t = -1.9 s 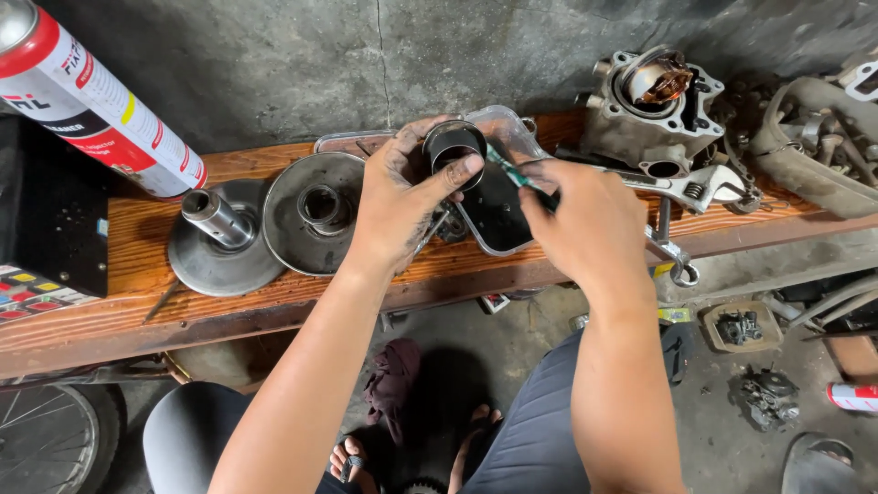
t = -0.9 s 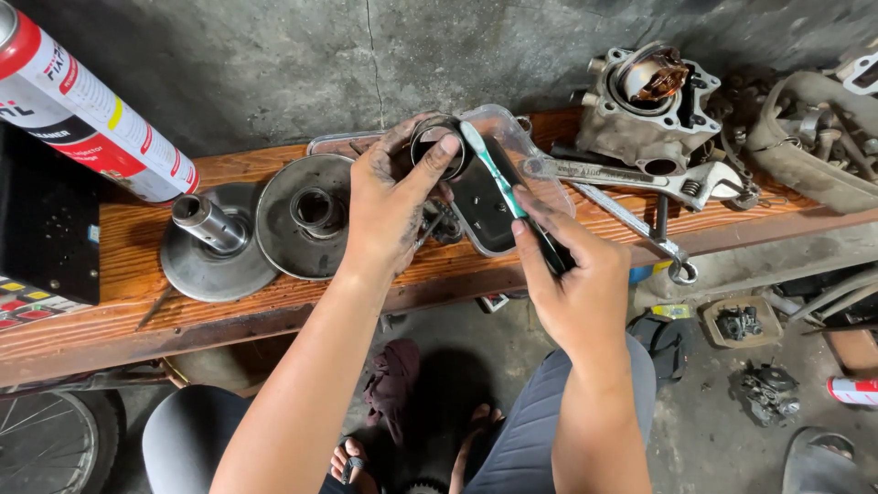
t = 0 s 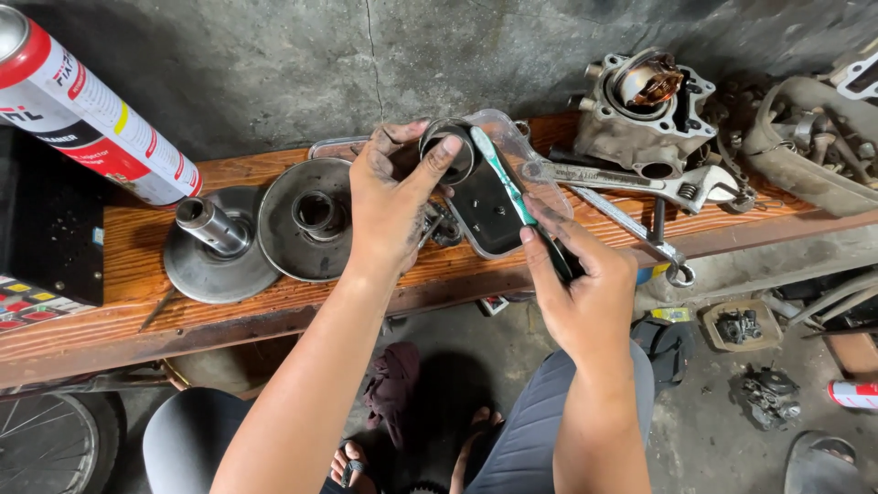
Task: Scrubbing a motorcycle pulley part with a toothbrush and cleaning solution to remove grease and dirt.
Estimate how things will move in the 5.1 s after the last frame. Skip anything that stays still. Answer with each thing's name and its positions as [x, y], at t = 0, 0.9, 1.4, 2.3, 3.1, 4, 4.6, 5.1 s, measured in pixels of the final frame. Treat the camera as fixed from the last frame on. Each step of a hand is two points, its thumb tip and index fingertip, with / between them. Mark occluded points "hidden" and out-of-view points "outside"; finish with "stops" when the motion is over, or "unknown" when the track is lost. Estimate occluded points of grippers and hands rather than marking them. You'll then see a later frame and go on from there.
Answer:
dark metal pulley spring collar: [447, 151] [464, 164] [463, 162] [443, 144] [461, 164] [446, 149] stops
green and white toothbrush: [517, 199] [518, 190] [517, 190] [520, 172] [510, 182] [540, 198] [501, 185] [528, 189]
left hand: [452, 137]/[428, 127] [474, 156]/[451, 126] [471, 160]/[448, 133] [423, 132]/[425, 113] [453, 151]/[446, 126] [440, 139]/[435, 110] stops
right hand: [528, 229]/[524, 211] [529, 221]/[526, 203] [533, 220]/[528, 203] [536, 193]/[527, 175] [530, 212]/[523, 189] [561, 230]/[554, 207] [507, 195]/[507, 182] [542, 218]/[537, 196]

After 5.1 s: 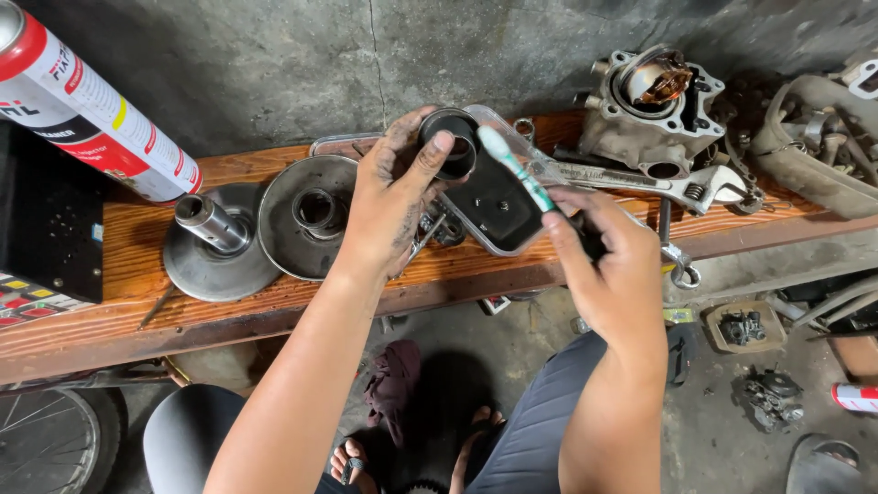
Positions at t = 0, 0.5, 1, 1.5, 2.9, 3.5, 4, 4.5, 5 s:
dark metal pulley spring collar: [449, 144] [459, 162] [452, 151] [467, 164] [461, 155] [461, 155] [445, 134] [446, 132] [455, 149]
green and white toothbrush: [535, 189] [505, 176] [530, 191] [528, 185] [526, 187] [525, 188] [542, 188] [498, 176] [531, 187]
left hand: [445, 132]/[441, 110] [460, 152]/[451, 121] [457, 146]/[451, 115] [473, 160]/[455, 136] [469, 158]/[447, 122] [470, 160]/[447, 121] [443, 144]/[418, 111] [451, 151]/[424, 112] [449, 146]/[432, 123]
right hand: [549, 219]/[544, 197] [518, 199]/[519, 187] [544, 217]/[543, 206] [542, 215]/[543, 204] [535, 207]/[537, 199] [535, 208]/[537, 199] [552, 211]/[550, 201] [512, 188]/[513, 179] [544, 210]/[543, 197]

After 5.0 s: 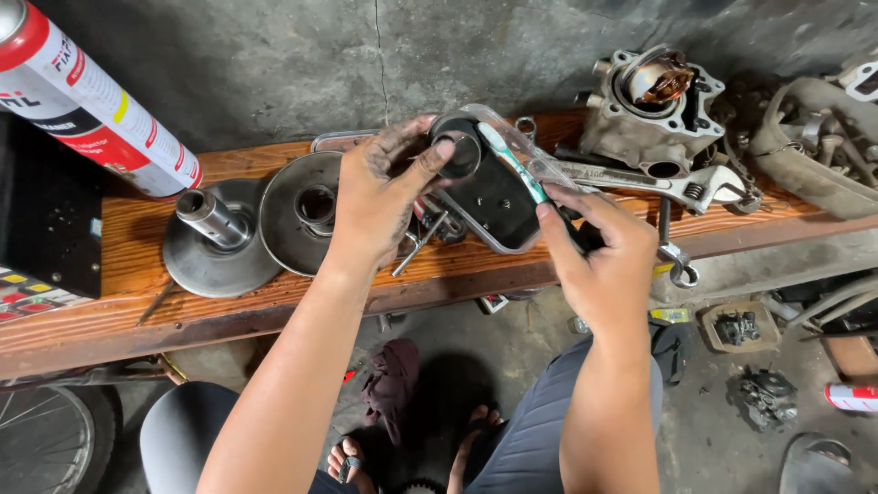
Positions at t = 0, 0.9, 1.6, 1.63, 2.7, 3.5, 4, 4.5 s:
dark metal pulley spring collar: [457, 147] [456, 137] [476, 140] [475, 140] [443, 163] [385, 150] [394, 144] [401, 148]
green and white toothbrush: [532, 185] [528, 180] [516, 208] [518, 209] [508, 171] [475, 178] [484, 179] [469, 173]
left hand: [450, 144]/[433, 121] [457, 135]/[435, 115] [494, 176]/[463, 117] [493, 174]/[462, 116] [434, 151]/[440, 132] [365, 130]/[372, 118] [378, 122]/[384, 113] [387, 121]/[389, 112]
right hand: [545, 208]/[544, 195] [536, 202]/[539, 195] [529, 225]/[525, 216] [531, 226]/[528, 216] [520, 189]/[517, 178] [487, 204]/[495, 186] [496, 201]/[497, 188] [481, 191]/[481, 183]

